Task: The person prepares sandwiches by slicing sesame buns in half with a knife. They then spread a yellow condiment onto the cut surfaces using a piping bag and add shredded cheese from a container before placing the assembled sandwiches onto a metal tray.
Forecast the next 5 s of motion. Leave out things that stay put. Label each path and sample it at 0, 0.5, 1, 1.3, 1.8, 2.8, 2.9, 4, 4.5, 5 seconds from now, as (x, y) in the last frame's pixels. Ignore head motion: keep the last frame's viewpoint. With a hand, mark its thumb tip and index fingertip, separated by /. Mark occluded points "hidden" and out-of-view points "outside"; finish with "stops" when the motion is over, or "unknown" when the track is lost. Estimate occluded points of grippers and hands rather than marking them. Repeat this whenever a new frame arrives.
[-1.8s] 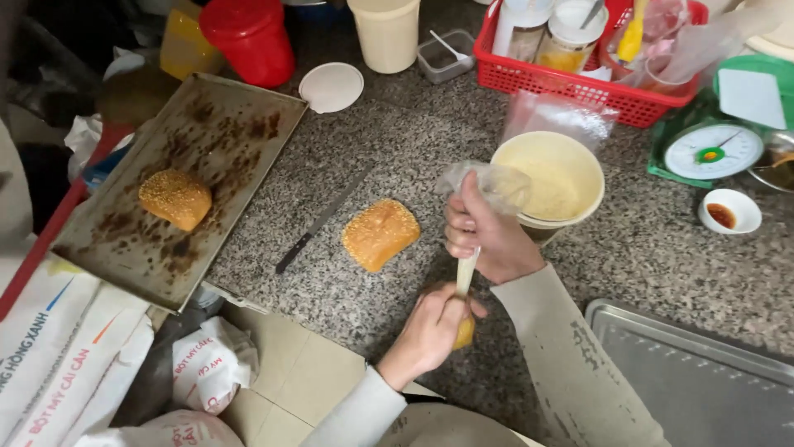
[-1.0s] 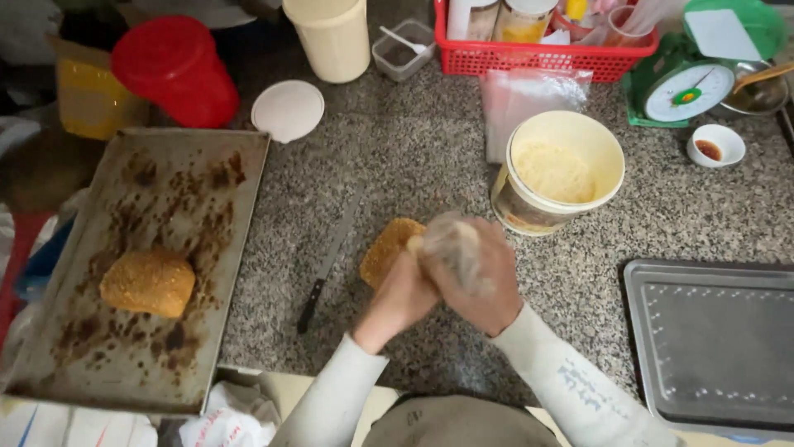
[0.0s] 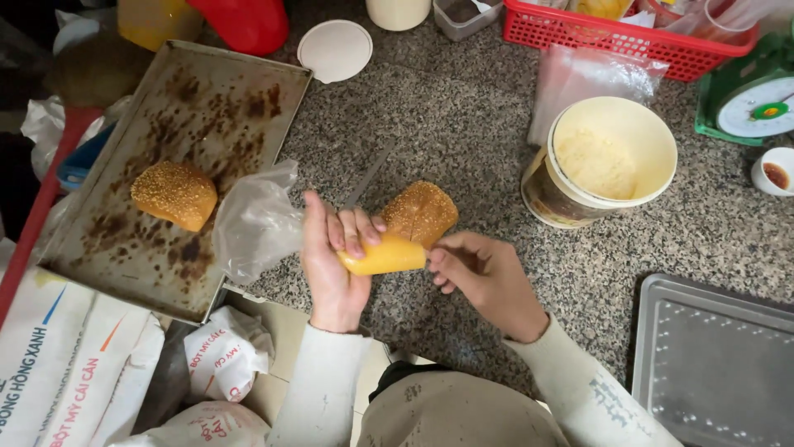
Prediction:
piping bag of yellow sauce: (357, 251) (358, 243) (348, 242) (314, 251) (307, 267) (382, 233) (380, 236) (382, 234) (392, 249) (343, 238)
sesame bun half with ham: (433, 217) (433, 217) (433, 217) (430, 224) (433, 221) (454, 190) (459, 197) (447, 234) (451, 219) (447, 214)
left hand: (304, 200)/(339, 250) (308, 199)/(353, 235) (290, 202)/(325, 240) (268, 218)/(305, 251) (266, 237)/(301, 266) (387, 214)/(384, 211) (383, 218)/(383, 210) (387, 221)/(419, 266) (388, 252)/(414, 275) (306, 226)/(385, 262)
right hand: (433, 254)/(426, 260) (449, 249)/(440, 259) (435, 242)/(435, 249) (446, 203)/(463, 208) (423, 193)/(453, 202) (490, 201)/(469, 169) (496, 215)/(468, 179) (448, 267)/(430, 210) (453, 258)/(429, 207) (466, 241)/(445, 186)

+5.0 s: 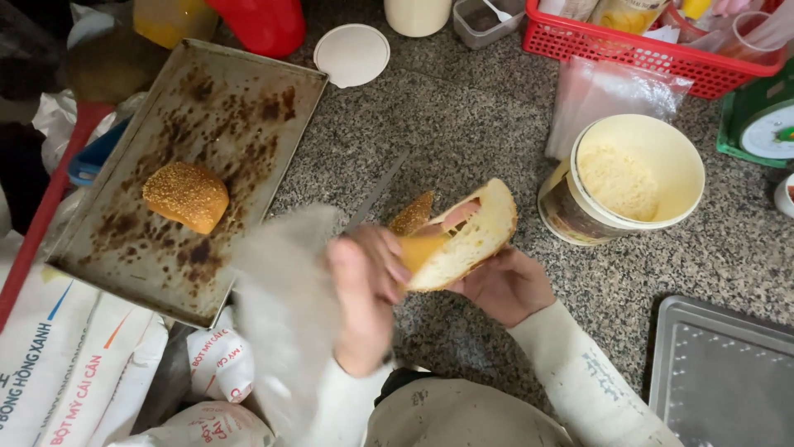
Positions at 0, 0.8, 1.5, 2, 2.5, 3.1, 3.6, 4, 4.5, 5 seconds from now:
piping bag of yellow sauce: (366, 267) (340, 268) (272, 220) (319, 193) (322, 213) stops
sesame bun half with ham: (465, 236) (476, 224) (482, 225) (481, 231) (450, 228) (510, 233) (717, 185) (646, 227) (627, 219) (627, 227)
tub of shredded cheese: (624, 179) (624, 179) (624, 179) (624, 179) (624, 179) (633, 182) (623, 233) (614, 227) stops
left hand: (330, 256)/(407, 291) (291, 251)/(354, 300) (279, 167)/(252, 126) (336, 207)/(306, 194) (470, 269)/(413, 209) (524, 267)/(441, 204) (677, 232)/(704, 146) (616, 264)/(642, 209) (608, 257)/(618, 206) (606, 263)/(621, 216)
right hand: (485, 265)/(464, 207) (510, 254)/(481, 197) (524, 253)/(490, 203) (523, 257)/(485, 221) (482, 260)/(444, 232) (664, 209)/(657, 221) (606, 281)/(592, 286) (646, 296)/(655, 278) (662, 287)/(659, 278) (663, 279)/(659, 269)

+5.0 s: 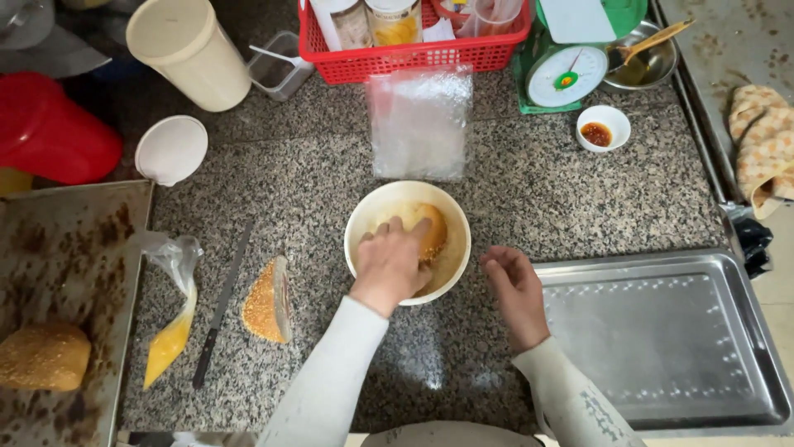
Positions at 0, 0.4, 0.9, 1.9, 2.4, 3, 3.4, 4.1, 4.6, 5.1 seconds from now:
sesame bun half with ham: (427, 236) (419, 232) (359, 241) (361, 266) (373, 276) (342, 270) (319, 275) (323, 279) (560, 291) (586, 301)
left hand: (425, 274)/(427, 224) (423, 276)/(417, 208) (339, 279)/(317, 189) (335, 299)/(325, 216) (343, 311)/(337, 225) (314, 310)/(308, 230) (291, 313)/(285, 234) (304, 328)/(283, 241) (559, 335)/(505, 270) (568, 334)/(552, 311)
right hand: (488, 264)/(489, 253) (499, 250)/(499, 240) (398, 246)/(393, 215) (419, 230)/(412, 224) (382, 235)/(380, 226) (392, 294)/(388, 284) (410, 266)/(404, 257) (433, 309)/(425, 280) (577, 345)/(590, 294) (611, 318)/(613, 305)

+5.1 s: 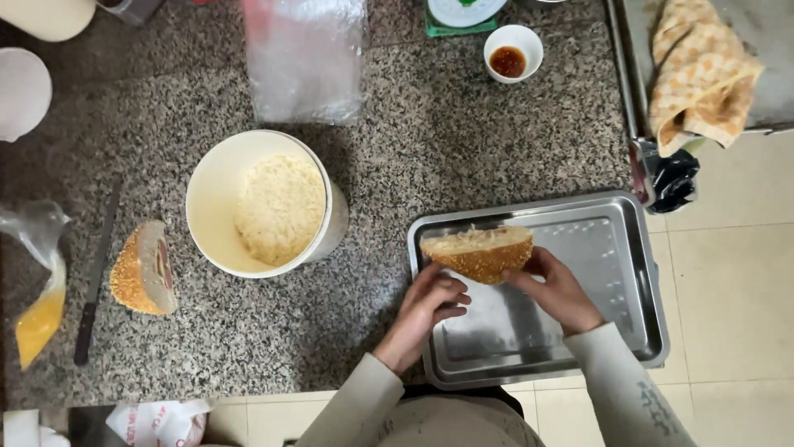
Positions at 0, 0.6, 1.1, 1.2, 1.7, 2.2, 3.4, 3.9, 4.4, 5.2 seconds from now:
piping bag of yellow sauce: (52, 288) (52, 288) (52, 288) (52, 288) (52, 288) (52, 288) (59, 275) outside outside outside
sesame bun half with ham: (479, 252) (472, 243) (465, 237) stops
sesame bun half with ham: (143, 269) (143, 269) (143, 269) (143, 269) (142, 273) (123, 291) (115, 271) hidden hidden (114, 319)
left hand: (453, 288)/(449, 262) (447, 273)/(444, 254) (279, 325)/(293, 294) (210, 311)/(217, 282) (131, 255)/(143, 241) (123, 288)/(119, 262) (92, 292)/(74, 294) outside outside outside
right hand: (500, 270)/(511, 253) (489, 248)/(502, 255) (467, 241)/(466, 246) (419, 253)/(419, 255) (212, 319)/(216, 307) (202, 305)/(218, 296) (141, 269)/(112, 268) unknown

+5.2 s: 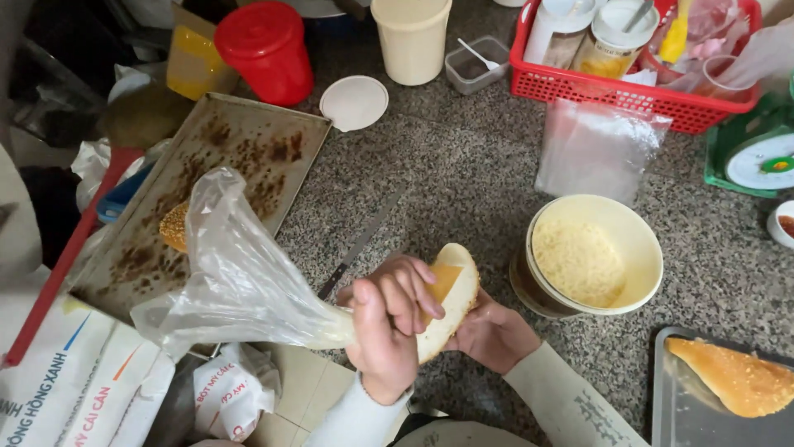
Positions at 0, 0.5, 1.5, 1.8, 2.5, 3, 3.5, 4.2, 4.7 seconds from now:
piping bag of yellow sauce: (360, 323) (386, 347) (318, 341) (311, 348) (263, 242) (332, 232) (329, 237) stops
sesame bun half with ham: (449, 298) (463, 281) (468, 275) (468, 268) (471, 266) (478, 268) (463, 262) (683, 222) (629, 247)
left hand: (359, 283)/(409, 335) (392, 292)/(421, 352) (305, 314)/(362, 358) (292, 318)/(348, 365) (272, 204)/(285, 252) (340, 240)/(323, 217) (474, 315)/(419, 254) (622, 273)/(631, 197) (600, 291)/(605, 237)
right hand: (465, 316)/(439, 275) (470, 312)/(438, 275) (496, 290)/(465, 253) (502, 285)/(475, 249) (514, 286)/(479, 251) (523, 291)/(479, 263) (496, 286)/(445, 271) (559, 386)/(543, 344) (599, 360)/(584, 325)

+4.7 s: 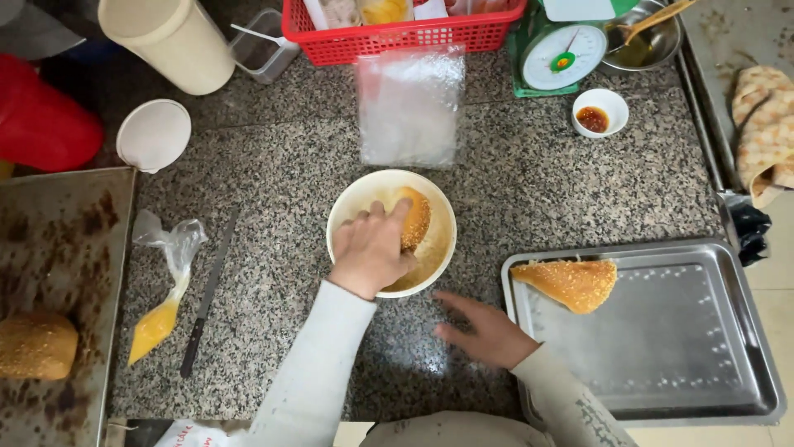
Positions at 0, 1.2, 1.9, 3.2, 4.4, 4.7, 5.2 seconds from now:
sesame bun half with ham: (411, 220) (384, 228) (356, 230) (332, 239) (311, 244) (308, 247) (323, 267)
left hand: (417, 263)/(409, 205) (383, 264)/(377, 179) (334, 269)/(307, 177) (313, 278)/(289, 193) (293, 289)/(268, 203) (290, 286)/(270, 203) (300, 311)/(282, 219)
right hand: (434, 328)/(430, 290) (482, 240)/(476, 235) (393, 227)/(389, 218) (419, 239)/(415, 234) (391, 252)/(377, 238) (355, 326)/(365, 300) (388, 302)/(410, 291)

